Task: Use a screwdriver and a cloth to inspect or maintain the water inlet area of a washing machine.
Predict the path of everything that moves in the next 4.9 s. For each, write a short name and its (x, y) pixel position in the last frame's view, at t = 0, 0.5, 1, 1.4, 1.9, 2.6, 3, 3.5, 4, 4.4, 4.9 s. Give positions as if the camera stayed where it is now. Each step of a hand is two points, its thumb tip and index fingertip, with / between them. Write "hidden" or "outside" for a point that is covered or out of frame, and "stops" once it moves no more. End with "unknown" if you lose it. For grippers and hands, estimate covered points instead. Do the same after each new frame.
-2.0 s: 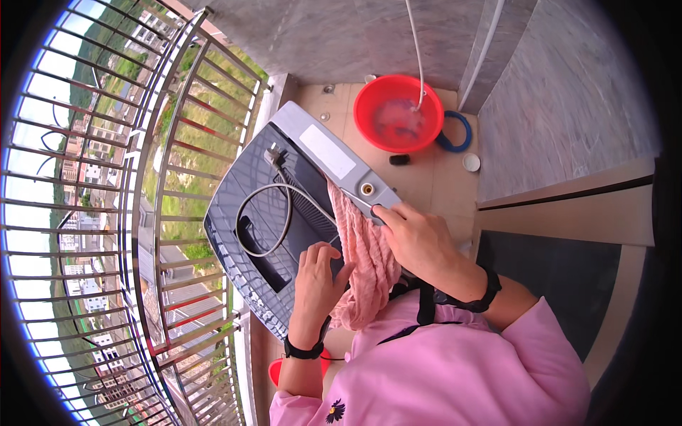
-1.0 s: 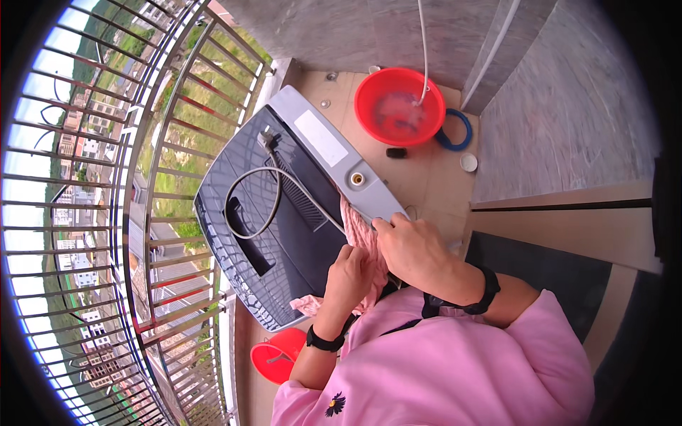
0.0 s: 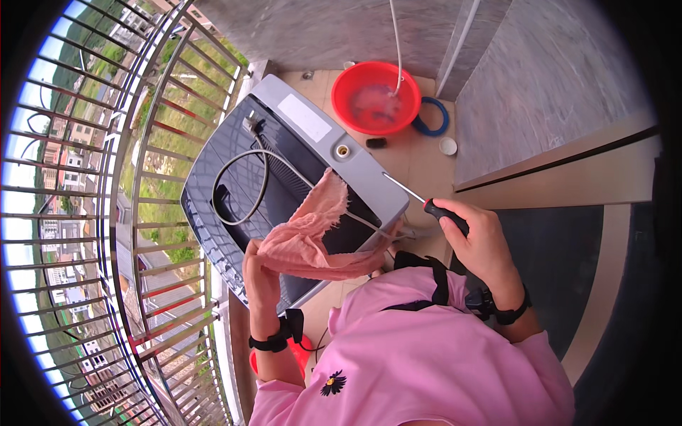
pink cloth: (309, 234) (290, 256) (291, 245) (312, 209) (323, 188) (357, 195) (346, 203) (350, 210) (362, 207) (355, 210) (353, 206)
screwdriver with black and red handle: (428, 206) (428, 215) (432, 197) (413, 184) (387, 169) (377, 202) (362, 202) (365, 201) (381, 206) (387, 221) (369, 200)
left hand: (263, 254)/(269, 253) (263, 245)/(254, 239) (228, 210)/(238, 211) (275, 183)/(263, 180) (352, 213)/(352, 204) (354, 238)/(350, 226) (329, 200)/(329, 193) (340, 209)/(330, 211) (371, 235)/(355, 224) (351, 216)/(345, 218) (335, 192)/(326, 193)
right hand: (439, 222)/(436, 203) (441, 230)/(437, 212) (445, 215)/(442, 196) (430, 201)/(424, 181) (403, 188)/(396, 167) (388, 222)/(382, 200) (360, 224)/(359, 199) (367, 217)/(368, 201) (392, 224)/(389, 206) (400, 231)/(395, 215) (381, 217)/(374, 198)

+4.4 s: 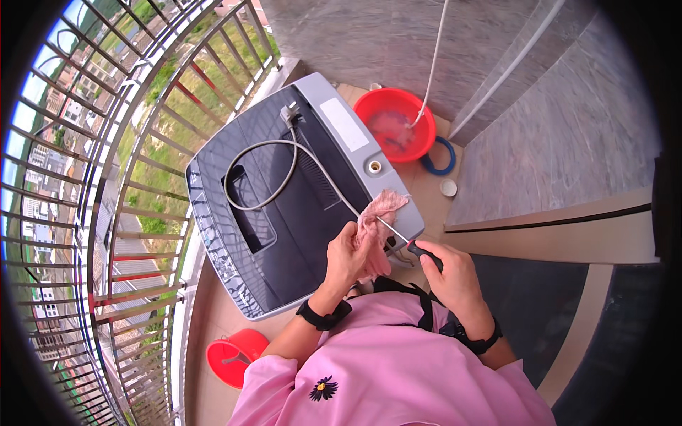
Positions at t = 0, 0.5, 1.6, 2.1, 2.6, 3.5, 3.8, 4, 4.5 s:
pink cloth: (375, 229) (374, 224) (355, 237) (381, 211) (379, 207) (354, 229) (346, 204) (351, 194) (365, 202)
screwdriver with black and red handle: (410, 245) (396, 222) (359, 173) (393, 226) (390, 224) (357, 172) (330, 132) (325, 122) (327, 128)
left hand: (371, 234)/(362, 234) (360, 207)/(350, 206) (351, 204)/(350, 195) (388, 261)/(391, 260) (391, 242)/(387, 248) (353, 201)/(355, 192) (337, 203)/(318, 185) (352, 210)/(323, 184) (360, 204)/(350, 187)
right hand: (421, 257)/(419, 241) (403, 241)/(402, 221) (355, 189)/(358, 178) (393, 245)/(394, 228) (393, 242)/(393, 225) (356, 190)/(358, 173) (333, 146)/(333, 136) (325, 133)/(325, 127) (327, 145)/(326, 135)

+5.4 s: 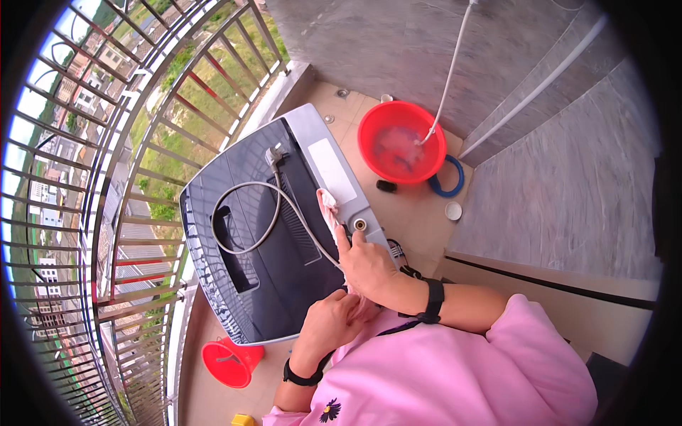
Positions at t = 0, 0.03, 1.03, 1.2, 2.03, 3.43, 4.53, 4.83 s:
pink cloth: (332, 222) (334, 222) (353, 262) (356, 269) (361, 284) (355, 286) (345, 264) (361, 305)
screwdriver with black and red handle: (343, 228) (344, 228) (367, 275) (372, 281) (374, 285) (374, 295) (356, 257) (374, 301)
left hand: (360, 319)/(353, 307) (359, 321)/(353, 309) (368, 355)/(374, 341) (369, 362)/(375, 347) (379, 337)/(377, 327) (351, 318)/(355, 306) (348, 307)/(348, 298) (355, 346)/(364, 346)
right hand: (347, 258)/(344, 226) (348, 260)/(344, 228) (373, 307)/(366, 276) (375, 313)/(370, 281) (377, 315)/(379, 300) (378, 315)/(379, 297) (351, 280)/(355, 258) (372, 319)/(377, 299)

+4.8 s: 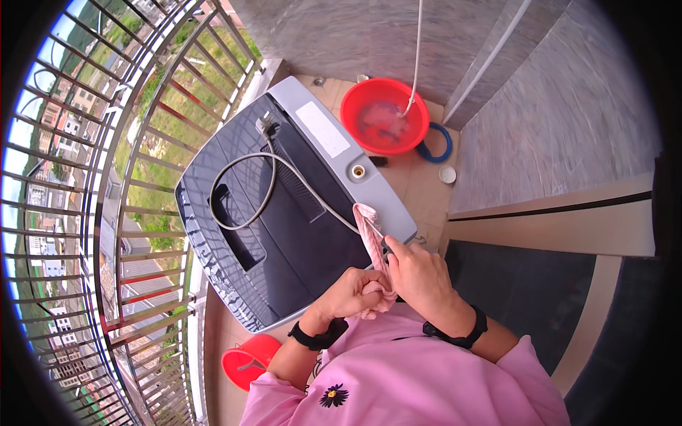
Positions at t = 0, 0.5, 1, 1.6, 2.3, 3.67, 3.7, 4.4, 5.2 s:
pink cloth: (374, 250) (395, 324) (326, 254) (344, 256) (337, 289) (301, 267) (303, 266) (309, 262) (297, 267)
screwdriver with black and red handle: (387, 242) (456, 247) (456, 242) (415, 214) (432, 253) (447, 299) (449, 297) (410, 280) (411, 283)
left hand: (378, 298)/(387, 297) (373, 337)/(385, 332) (315, 229)/(310, 205) (355, 286)/(358, 271) (309, 294)/(312, 282) (365, 285)/(367, 278) (368, 279)/(368, 271) (371, 272)/(374, 258) (370, 267)/(375, 253)
right hand: (389, 262)/(390, 240) (463, 266)/(463, 247) (461, 262)/(463, 244) (410, 252)/(415, 243) (447, 268)/(440, 243) (456, 315)/(453, 295) (458, 314)/(454, 294) (410, 301)/(411, 277) (420, 302)/(422, 279)

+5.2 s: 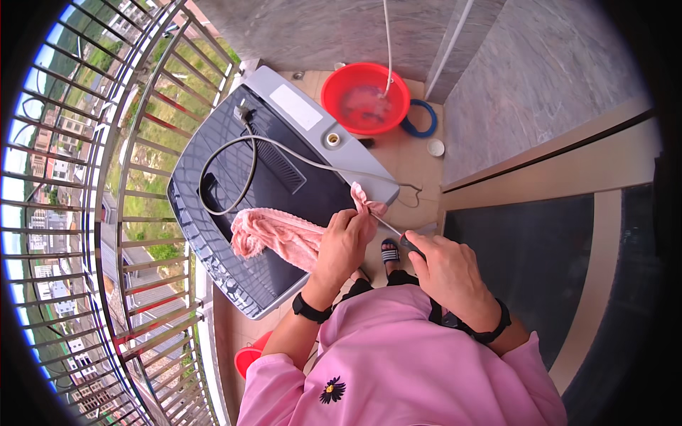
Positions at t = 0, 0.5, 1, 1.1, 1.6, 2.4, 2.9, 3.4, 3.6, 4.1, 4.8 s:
pink cloth: (290, 236) (293, 242) (299, 243) (296, 242) (290, 238) (307, 235) (298, 240) (295, 240) (293, 238) (288, 238) (295, 241)
screwdriver with black and red handle: (404, 239) (418, 243) (393, 224) (385, 218) (419, 226) (392, 229) (384, 219) (388, 213) (386, 201) (363, 175) (394, 233)
left hand: (363, 231)/(367, 216) (368, 270)/(362, 251) (362, 254)/(358, 246) (361, 256)/(357, 246) (358, 265)/(357, 259) (356, 233)/(361, 209) (364, 231)/(369, 211) (373, 225)/(370, 206) (373, 220)/(370, 210) (369, 218)/(364, 206) (367, 211)/(362, 204)
right hand: (416, 259)/(415, 234) (428, 262)/(426, 241) (398, 249)/(397, 224) (388, 244)/(389, 222) (430, 244)/(430, 223) (388, 254)/(392, 230) (386, 240)/(385, 220) (395, 218)/(400, 212) (394, 206)/(395, 191) (346, 159)/(356, 151) (395, 244)/(395, 241)

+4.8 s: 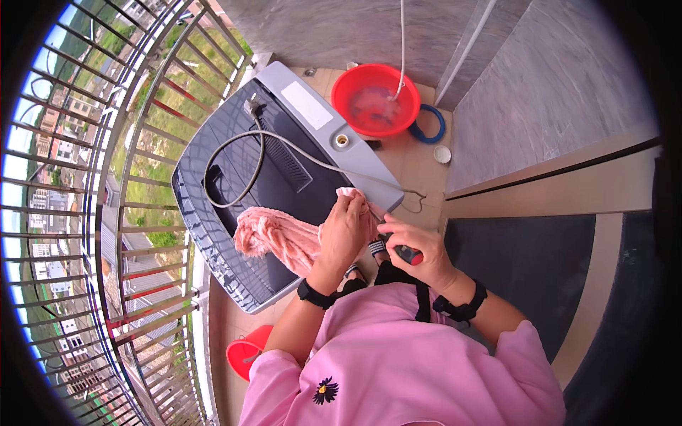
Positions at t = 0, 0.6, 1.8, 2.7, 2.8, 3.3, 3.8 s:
pink cloth: (293, 239) (292, 237) (297, 238) (294, 238) (295, 237) (298, 252) (323, 235)
screwdriver with black and red handle: (391, 236) (400, 210) (389, 230) (390, 233) (392, 232) (435, 257) (432, 232)
left hand: (366, 213)/(361, 206) (369, 233)/(369, 221) (375, 223)/(370, 214) (373, 220)/(369, 217) (370, 217)/(365, 212) (362, 275)/(360, 272) (285, 222)/(285, 216)
right hand: (392, 247)/(392, 244) (392, 213)/(396, 208) (389, 259)/(393, 256) (390, 253)/(395, 250) (390, 251)/(395, 247) (452, 258)/(455, 257) (441, 240)/(447, 237)

